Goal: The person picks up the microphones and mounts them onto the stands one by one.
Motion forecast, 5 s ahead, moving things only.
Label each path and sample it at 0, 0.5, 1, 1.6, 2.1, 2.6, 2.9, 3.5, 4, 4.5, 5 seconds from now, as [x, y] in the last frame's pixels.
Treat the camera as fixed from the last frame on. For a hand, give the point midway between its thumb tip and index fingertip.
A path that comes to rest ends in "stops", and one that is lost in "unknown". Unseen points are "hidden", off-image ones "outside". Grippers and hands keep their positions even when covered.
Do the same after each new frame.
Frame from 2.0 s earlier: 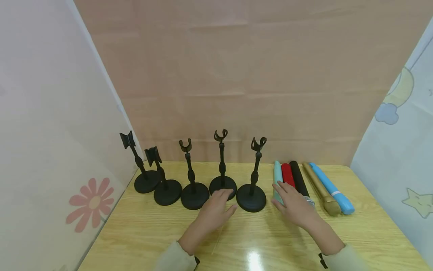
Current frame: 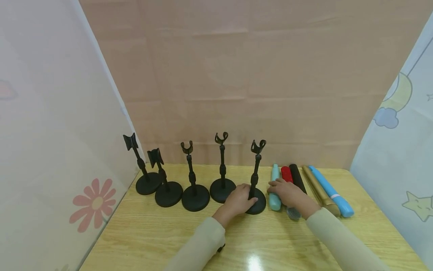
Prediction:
mint green microphone: [275, 187] [274, 187] [274, 184] [276, 172] [283, 160] [281, 156] [282, 156] [289, 156] [286, 152] [272, 153] [252, 156]
black microphone stand with U-shaped clip: [254, 179] [254, 179] [253, 182] [250, 189] [248, 195] [245, 200] [244, 204] [241, 212] [241, 216] [242, 220] [242, 220]
left hand: [259, 196] [259, 196] [259, 200] [255, 210] [251, 215] [249, 225] [248, 226] [244, 237] [245, 240] [244, 245] [245, 244]
right hand: [280, 196] [276, 193] [279, 190] [278, 175] [277, 161] [276, 160] [275, 160] [278, 157] [274, 157] [261, 158] [244, 163]

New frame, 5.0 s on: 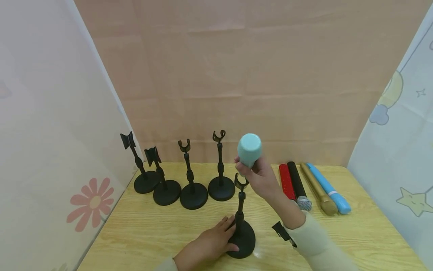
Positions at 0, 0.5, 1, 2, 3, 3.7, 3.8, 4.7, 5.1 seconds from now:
mint green microphone: [248, 154] [245, 163] [244, 163] [245, 168] [245, 176] [246, 172] stops
right hand: [241, 161] [234, 166] [235, 172] [234, 177] [234, 181] [237, 176] [239, 176] [255, 203] [249, 217]

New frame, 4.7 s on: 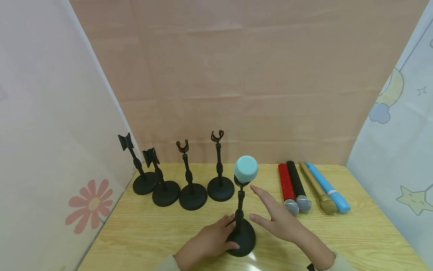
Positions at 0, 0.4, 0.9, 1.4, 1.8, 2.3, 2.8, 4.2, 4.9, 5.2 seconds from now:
left hand: [242, 238] [239, 226] [242, 218] [246, 218] stops
right hand: [254, 203] [248, 217] [244, 228] [242, 234] [243, 240] stops

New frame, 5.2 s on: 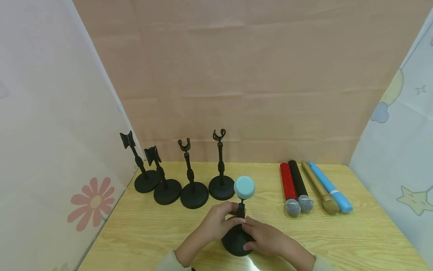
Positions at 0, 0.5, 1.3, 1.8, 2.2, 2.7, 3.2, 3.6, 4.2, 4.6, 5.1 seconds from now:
mint green microphone: [244, 189] [244, 189] [246, 187] [251, 177] [252, 171] [257, 159] [259, 153] [260, 148] [261, 144] stops
black microphone stand with U-shaped clip: [240, 216] [240, 217] [241, 214] [245, 205] [247, 199] [251, 188] [254, 181] [255, 175] [255, 171] stops
left hand: [248, 220] [241, 232] [241, 235] [244, 226] [246, 221] [251, 209] [253, 203] [254, 197] [255, 192] stops
right hand: [246, 241] [244, 241] [247, 238] [250, 229] [251, 225] [255, 213] [257, 205] [258, 199] [258, 193] stops

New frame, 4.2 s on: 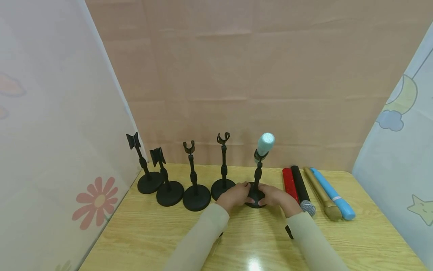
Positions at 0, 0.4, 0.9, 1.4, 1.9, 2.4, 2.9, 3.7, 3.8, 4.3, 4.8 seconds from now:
red microphone with silver mesh head: [291, 188] [291, 188] [291, 188] [291, 188] [291, 188] [291, 188] [292, 195] [287, 192] [287, 192] [286, 188] [282, 179]
left hand: [257, 195] [257, 195] [257, 194] [249, 201] [233, 199] [227, 196] [228, 193] [228, 192] [228, 192] [228, 192] [228, 195]
right hand: [260, 197] [260, 196] [260, 196] [269, 195] [287, 191] [292, 191] [295, 193] [292, 198] [291, 197] [289, 194] [288, 183]

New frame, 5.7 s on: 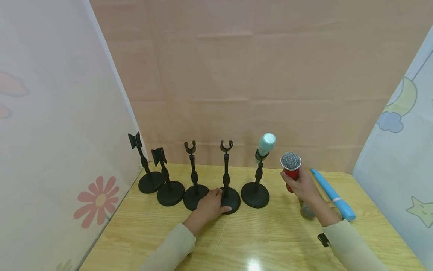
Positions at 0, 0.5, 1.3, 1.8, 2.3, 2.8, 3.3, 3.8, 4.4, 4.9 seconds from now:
black microphone stand with U-shaped clip: [226, 179] [227, 184] [229, 189] [230, 194] [234, 199] [237, 204] [241, 208] [243, 211] [249, 218] [250, 220]
red microphone with silver mesh head: [291, 172] [291, 172] [286, 171] [284, 173] [284, 174] [282, 175] [280, 172] [277, 169] [277, 167] [272, 165]
left hand: [229, 201] [230, 206] [232, 213] [235, 218] [238, 223] [240, 228] [244, 232] [246, 235] [251, 244] [252, 245]
right hand: [290, 169] [288, 169] [282, 169] [279, 171] [277, 173] [275, 173] [270, 171] [267, 169] [266, 167] [259, 167]

